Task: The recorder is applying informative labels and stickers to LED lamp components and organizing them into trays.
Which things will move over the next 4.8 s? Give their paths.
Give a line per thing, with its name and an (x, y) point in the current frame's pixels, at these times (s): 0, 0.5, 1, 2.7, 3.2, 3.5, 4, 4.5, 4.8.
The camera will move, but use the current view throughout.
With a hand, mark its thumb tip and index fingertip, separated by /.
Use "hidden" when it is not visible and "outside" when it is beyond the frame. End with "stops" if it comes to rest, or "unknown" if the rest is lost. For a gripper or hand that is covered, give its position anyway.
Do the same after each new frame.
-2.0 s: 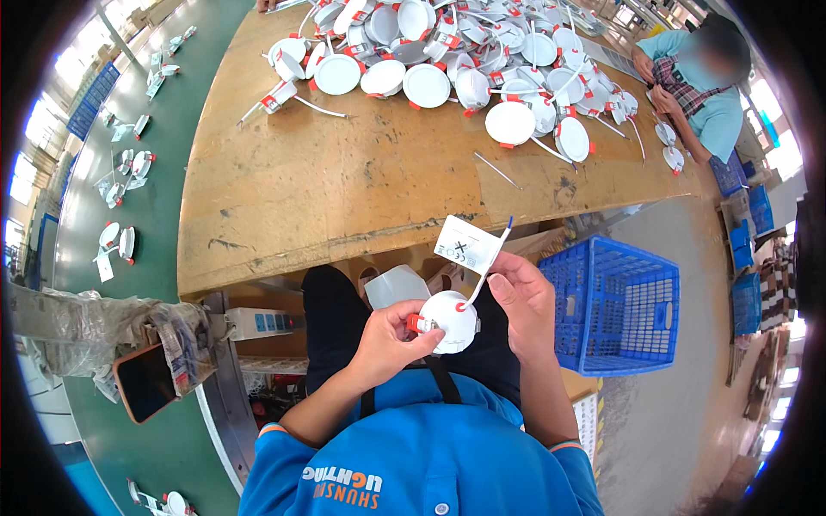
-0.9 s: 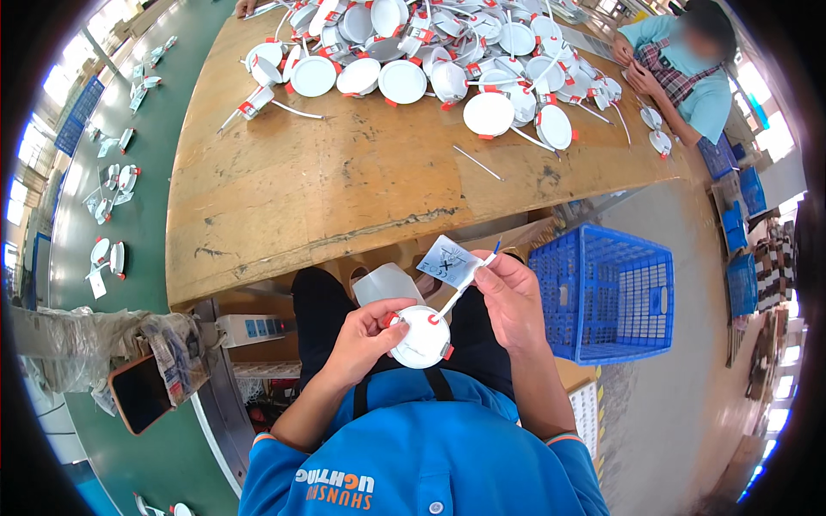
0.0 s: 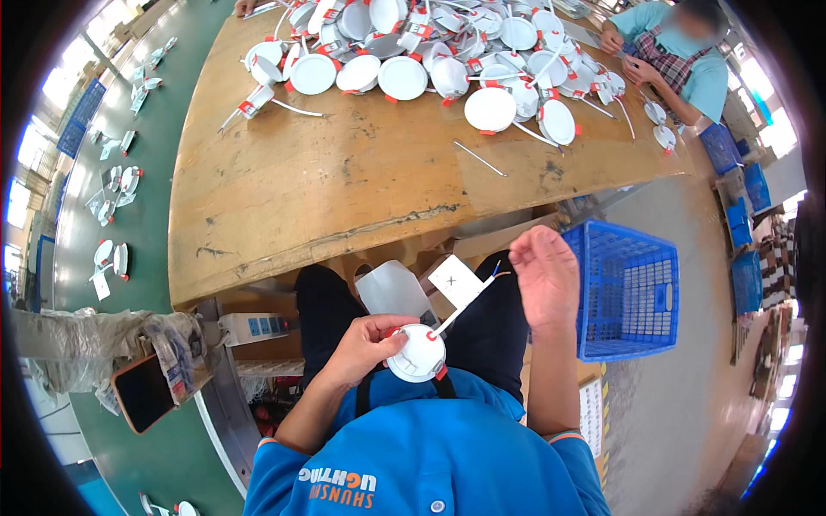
white round LED lamp with tagged cable: (416, 352) (417, 350) (413, 334) (107, 226) stops
white label backing sheet: (392, 290) (392, 290) (392, 290) (392, 290) (392, 290) (392, 290) (404, 307) stops
silver printed label: hidden hidden hidden (411, 335) (411, 335) (411, 335) (416, 332) (429, 328) (431, 326)
left hand: (406, 339)/(416, 327) (411, 346)/(415, 323) (401, 327)/(406, 305) unknown
right hand: (540, 241)/(529, 236) (464, 297)/(460, 289) (510, 266)/(502, 253) unknown

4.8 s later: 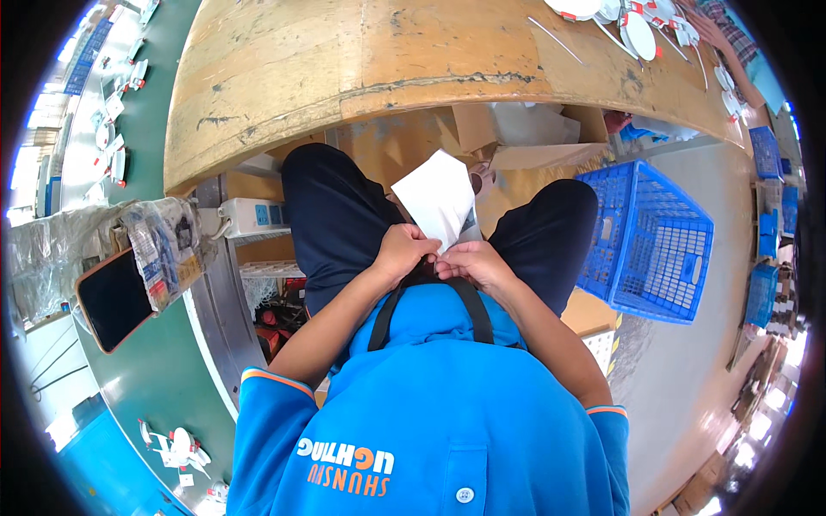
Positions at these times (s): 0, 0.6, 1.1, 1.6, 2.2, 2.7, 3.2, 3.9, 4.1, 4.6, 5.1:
silver printed label: (467, 230) (469, 229) (470, 233) (474, 231) (471, 229) (479, 241) (550, 283) (561, 298) (555, 298) (549, 270) (520, 232)
left hand: (439, 245)/(436, 250) (438, 243)/(436, 249) (441, 248)/(436, 253) (441, 247)/(438, 252) (438, 244)/(434, 249) (420, 231)/(418, 234) (437, 164)/(436, 167) (518, 77)/(519, 81) (516, 95)/(516, 98) (495, 222)/(495, 250) (504, 254)/(503, 263)
right hand: (441, 252)/(438, 260) (443, 256)/(437, 262) (445, 256)/(440, 263) (445, 255)/(439, 262) (445, 253)/(442, 261) (467, 273)/(469, 279) (538, 320)/(540, 321) (542, 329)/(543, 337) (542, 321)/(543, 330) (531, 294)/(527, 297) (510, 292)/(503, 291)

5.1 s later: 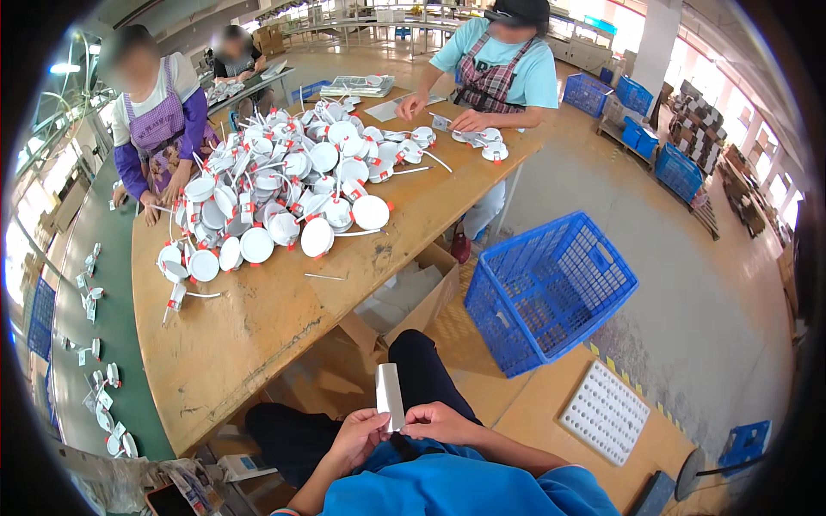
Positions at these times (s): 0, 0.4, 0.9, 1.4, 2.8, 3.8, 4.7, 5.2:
silver printed label: (388, 396) (318, 347) (230, 355) (232, 373) (267, 350) (250, 354) (277, 410) (290, 381)
white round LED lamp with tagged cable: (494, 152) (494, 152) (494, 152) (467, 163) stops
left hand: (387, 414)/(391, 419) (324, 372)/(328, 367) (246, 358)/(259, 365) (250, 372)/(259, 382) (249, 350)/(260, 346) (241, 356)/(250, 353) (278, 412)/(291, 420) (289, 395)/(306, 396)
right hand: (405, 432)/(404, 434) (432, 361)/(424, 356) (496, 171)/(516, 154) (464, 176)/(476, 155) (398, 362)/(394, 342) (348, 404)/(338, 392) (361, 403)/(355, 402) (535, 505)/outside

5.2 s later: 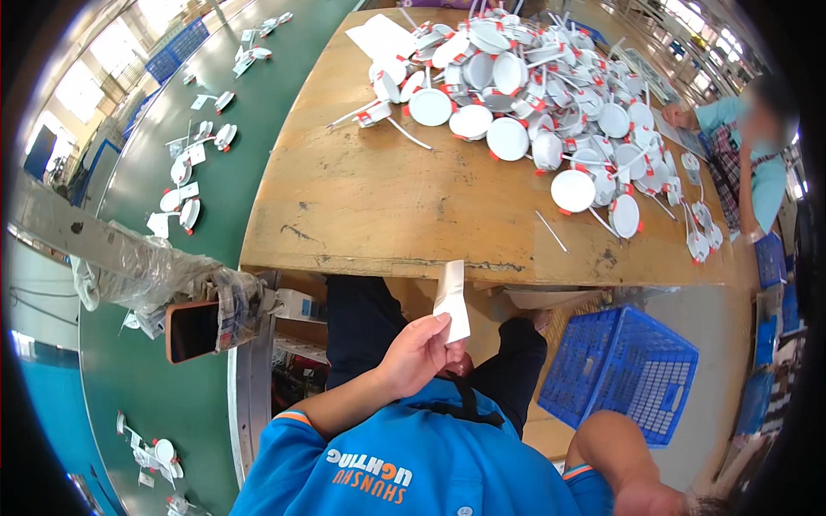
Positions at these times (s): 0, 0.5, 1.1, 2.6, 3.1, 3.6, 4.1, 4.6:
silver printed label: (452, 301) (451, 305) (390, 301) (482, 374) (502, 363) (503, 362) (485, 410) (479, 385)
white round LED lamp with red clips: (374, 114) (374, 114) (374, 114) (374, 114) (359, 128) (411, 176) (421, 320) (451, 399)
left hand: (439, 312)/(455, 328) (440, 321)/(458, 321) (374, 330)/(390, 377) (402, 158)/(408, 145) (370, 138)/(367, 139) (410, 166)/(416, 167) (431, 288)/(440, 299) (455, 374)/(461, 368)

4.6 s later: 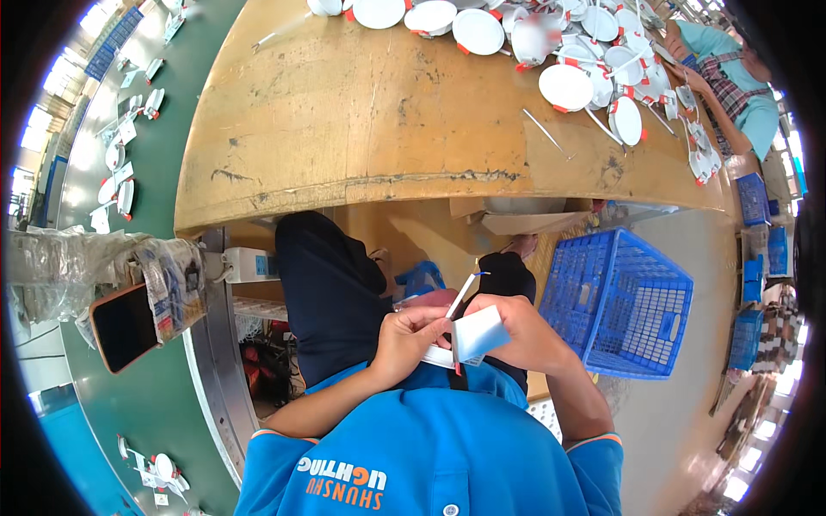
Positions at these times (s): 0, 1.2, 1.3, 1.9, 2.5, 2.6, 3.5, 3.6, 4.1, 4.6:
silver printed label: (479, 334) (490, 330) (485, 329) (461, 340) (463, 313) (465, 311) (477, 292) (477, 293) (477, 293) (488, 321)
white round LED lamp with red clips: (445, 355) (451, 363) (451, 362) (439, 368) (460, 315) (461, 316) (471, 323) (472, 322) (472, 328) (462, 323)
left hand: (446, 322)/(452, 312) (459, 336)/(469, 324) (457, 335)/(468, 323) (455, 339)/(467, 325) (483, 296)/(483, 295) (491, 309)/(489, 308) (466, 306)/(473, 311) (468, 303)/(473, 310) (467, 294)/(478, 307) (465, 307)/(466, 314)
right hand: (469, 342)/(466, 325) (476, 343)/(490, 335) (474, 340)/(490, 333) (460, 384)/(469, 371) (478, 347)/(491, 340) (488, 341)/(498, 335) (495, 309)/(496, 304) (496, 309)/(496, 304) (495, 308)/(495, 303) (494, 336)/(497, 327)

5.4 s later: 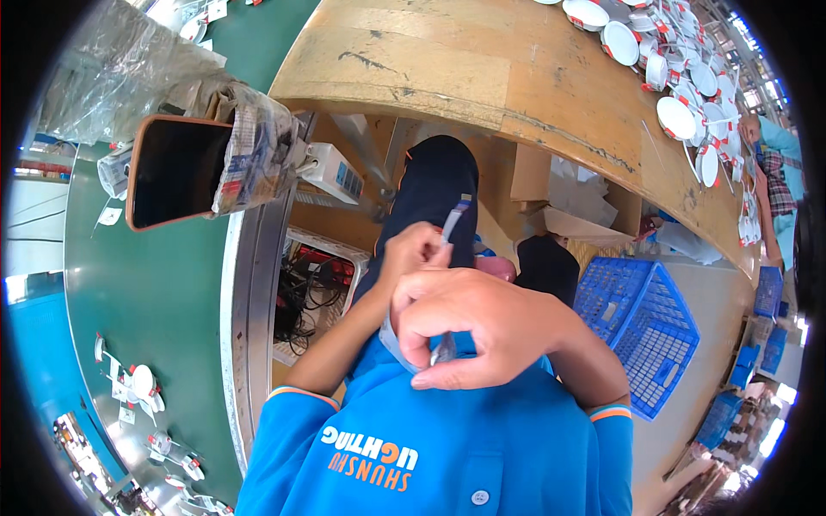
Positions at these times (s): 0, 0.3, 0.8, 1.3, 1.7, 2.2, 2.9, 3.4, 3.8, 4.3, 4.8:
silver printed label: (394, 344) (403, 337) (449, 292) (498, 271) (491, 295) (496, 280) (497, 273) (448, 278) (481, 249) stops
white round LED lamp with red clips: hidden hidden (438, 312) (423, 294) (446, 314) (442, 309) (445, 310) (457, 314) (464, 308) (466, 302) (468, 299)
left hand: (445, 248)/(436, 249) (491, 261)/(493, 253) (465, 268)/(472, 258) (447, 259)/(448, 253) (476, 272)/(480, 284) (461, 260)/(469, 259) (458, 262)/(468, 254) (478, 264)/(484, 262) (476, 267)/(485, 258) (487, 277)/(491, 258) (480, 256)/(489, 255)
right hand: (427, 388)/(433, 368) (424, 363)/(439, 345) (464, 311)/(477, 296) (512, 307)/(532, 292) (505, 327)/(524, 315) (512, 289)/(520, 284) (524, 283)/(526, 277) (501, 281)/(509, 273) (511, 244)/(508, 242) stops

